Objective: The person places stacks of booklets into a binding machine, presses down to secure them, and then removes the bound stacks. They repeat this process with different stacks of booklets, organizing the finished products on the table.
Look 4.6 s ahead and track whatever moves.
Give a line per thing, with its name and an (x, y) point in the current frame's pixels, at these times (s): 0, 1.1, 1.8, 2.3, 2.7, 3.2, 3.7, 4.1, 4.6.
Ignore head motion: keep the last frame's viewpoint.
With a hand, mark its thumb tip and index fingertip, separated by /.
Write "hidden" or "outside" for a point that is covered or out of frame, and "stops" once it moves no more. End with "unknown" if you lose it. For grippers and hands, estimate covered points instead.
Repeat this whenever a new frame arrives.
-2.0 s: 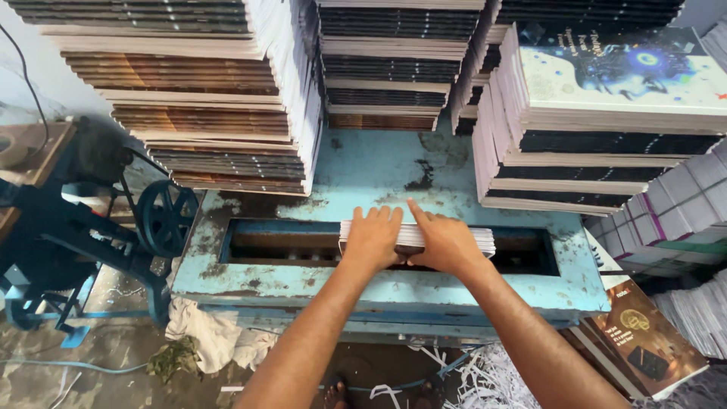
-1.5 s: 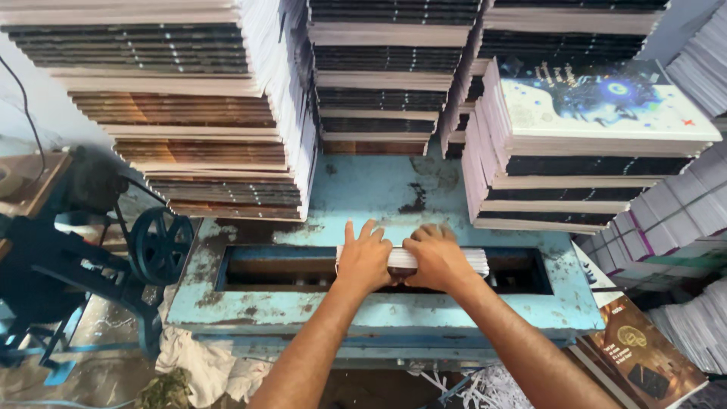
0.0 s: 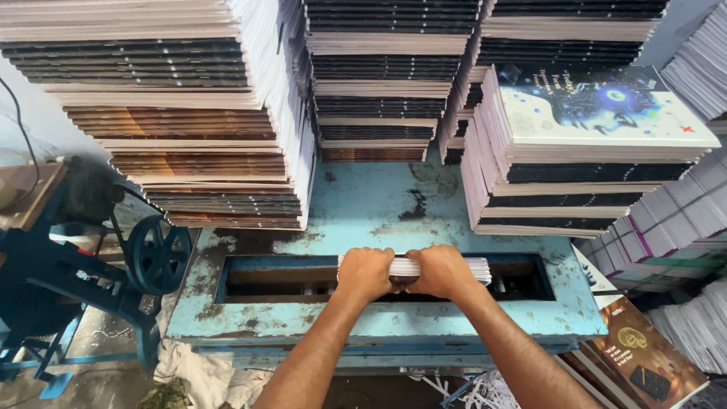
left hand: (400, 289)/(386, 266) (398, 285)/(386, 264) (399, 286)/(386, 264) (399, 287)/(384, 266) (399, 287)/(385, 266) (400, 286)/(386, 266) (399, 287)/(385, 266) (410, 286)/(393, 259) (410, 278)/(401, 257)

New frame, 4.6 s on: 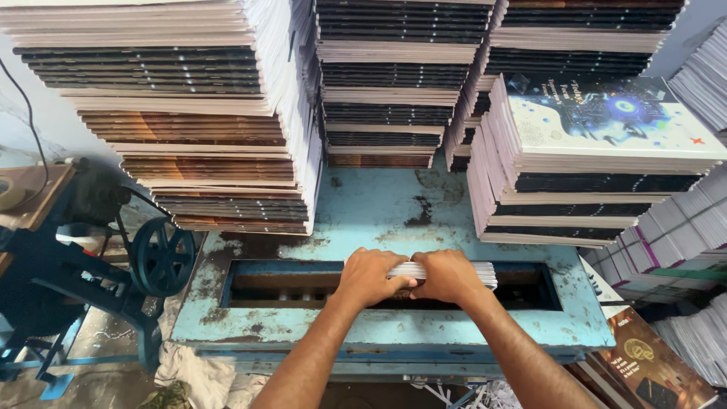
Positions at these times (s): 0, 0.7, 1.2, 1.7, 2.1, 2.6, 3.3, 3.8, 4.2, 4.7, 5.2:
stack of brown-covered booklets: (418, 274) (417, 274) (418, 275) (417, 275) (418, 277) (419, 279) (411, 273) (423, 229) (402, 251) (416, 243) (527, 136)
left hand: (415, 284)/(406, 262) (411, 294)/(403, 252) (411, 298)/(397, 264) (411, 295)/(395, 266) (408, 296)/(399, 264) (409, 298)/(400, 271) (399, 278)/(392, 264) (391, 246)/(386, 227) (363, 260)/(377, 259) (380, 247)/(390, 248) (381, 166)/(397, 177)
right hand: (414, 298)/(416, 265) (413, 298)/(418, 265) (440, 299)/(427, 244) (439, 294)/(434, 270) (439, 297)/(431, 265) (435, 295)/(437, 272) (449, 287)/(466, 233) (462, 255)/(462, 221) (431, 256)/(443, 230) (456, 258)/(461, 221) (590, 155)/(579, 141)

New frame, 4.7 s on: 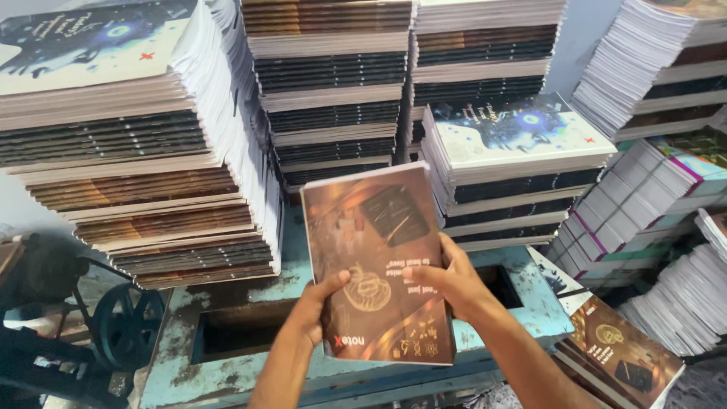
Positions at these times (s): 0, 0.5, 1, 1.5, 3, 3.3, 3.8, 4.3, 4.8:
stack of brown-covered booklets: (378, 266) (453, 158) (547, 110) (528, 122) stops
stack of blue-and-white booklets: (86, 55) (86, 55) (86, 55) (86, 55) (86, 55) (83, 57) (83, 59) (70, 70) (80, 85)
left hand: (344, 276)/(356, 275) (329, 200)/(350, 208) (353, 255)/(367, 262) (355, 278)/(368, 285) (35, 155)/outside (96, 135)/(29, 72) (125, 131)/(75, 67) (11, 104)/(91, 124) (48, 92)/(87, 102)
right hand: (410, 274)/(412, 240) (502, 167)/(495, 156) (554, 117)/(555, 118) (523, 120)/(541, 144) (196, 128)/(221, 42) (170, 124)/(135, 41) (170, 104)/(143, 61) (128, 135)/(102, 90) (117, 84)/(152, 51)

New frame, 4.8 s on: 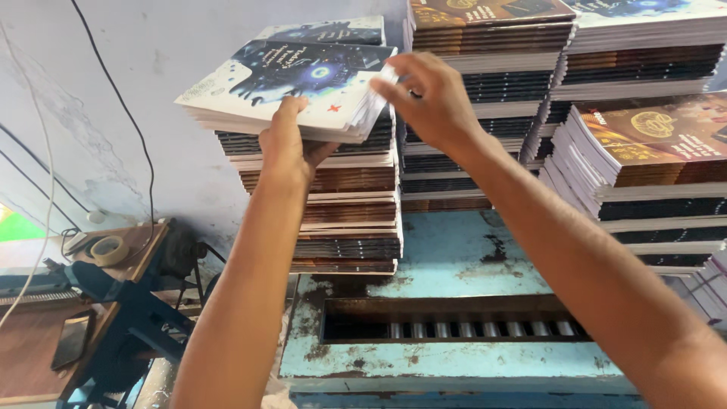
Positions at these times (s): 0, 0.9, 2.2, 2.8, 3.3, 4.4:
stack of blue-and-white booklets: (293, 89) (298, 137) (546, 283) (555, 294) (530, 302) (554, 309)
left hand: (301, 92)/(308, 102) (273, 160)/(284, 160) (521, 302)/(495, 271) (529, 312)/(506, 287) (531, 316)/(514, 291) (555, 307)/(553, 294)
right hand: (371, 87)/(385, 62) (386, 150)/(392, 139) (573, 314)/(570, 279) (590, 326)/(579, 293) (613, 305)/(606, 255) (607, 320)/(599, 283)

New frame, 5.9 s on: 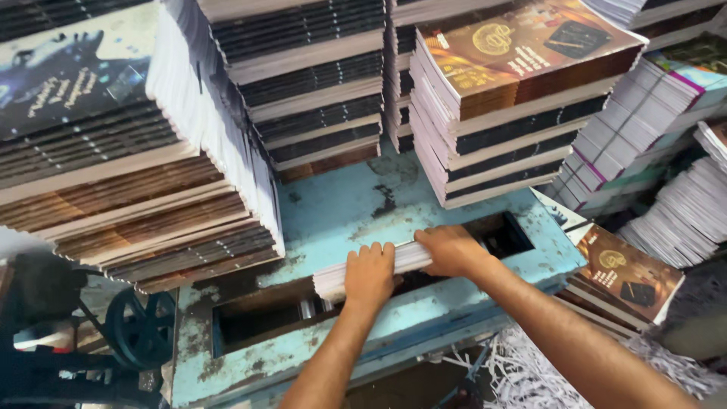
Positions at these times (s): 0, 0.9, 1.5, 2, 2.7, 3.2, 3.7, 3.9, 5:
right hand: (429, 268)/(421, 242) (510, 330)/(504, 339) (444, 353)/(437, 357) (432, 354)/(427, 351) (432, 358)/(426, 353) (463, 351)/(459, 349) (510, 297)/(511, 295) (479, 267)/(478, 267) (403, 284)/(397, 253)

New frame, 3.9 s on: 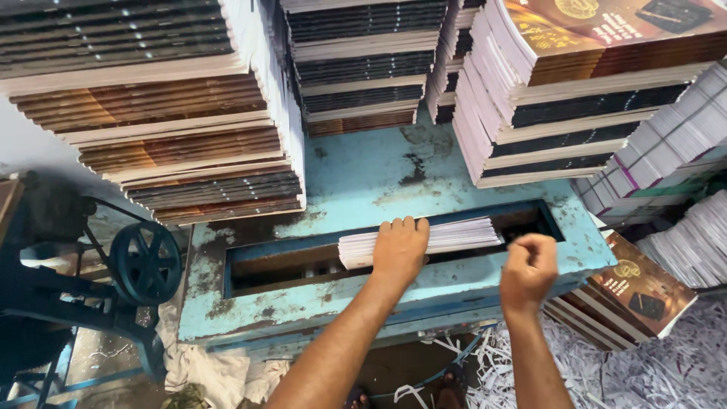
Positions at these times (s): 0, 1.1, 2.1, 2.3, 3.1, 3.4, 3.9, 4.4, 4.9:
right hand: (518, 245)/(517, 245) (435, 251)/(434, 218) (439, 250)/(439, 223) (439, 250)/(440, 224) (440, 251)/(440, 224) (439, 251)/(440, 224) (439, 251)/(439, 223) (440, 254)/(438, 226) (438, 255)/(432, 226)

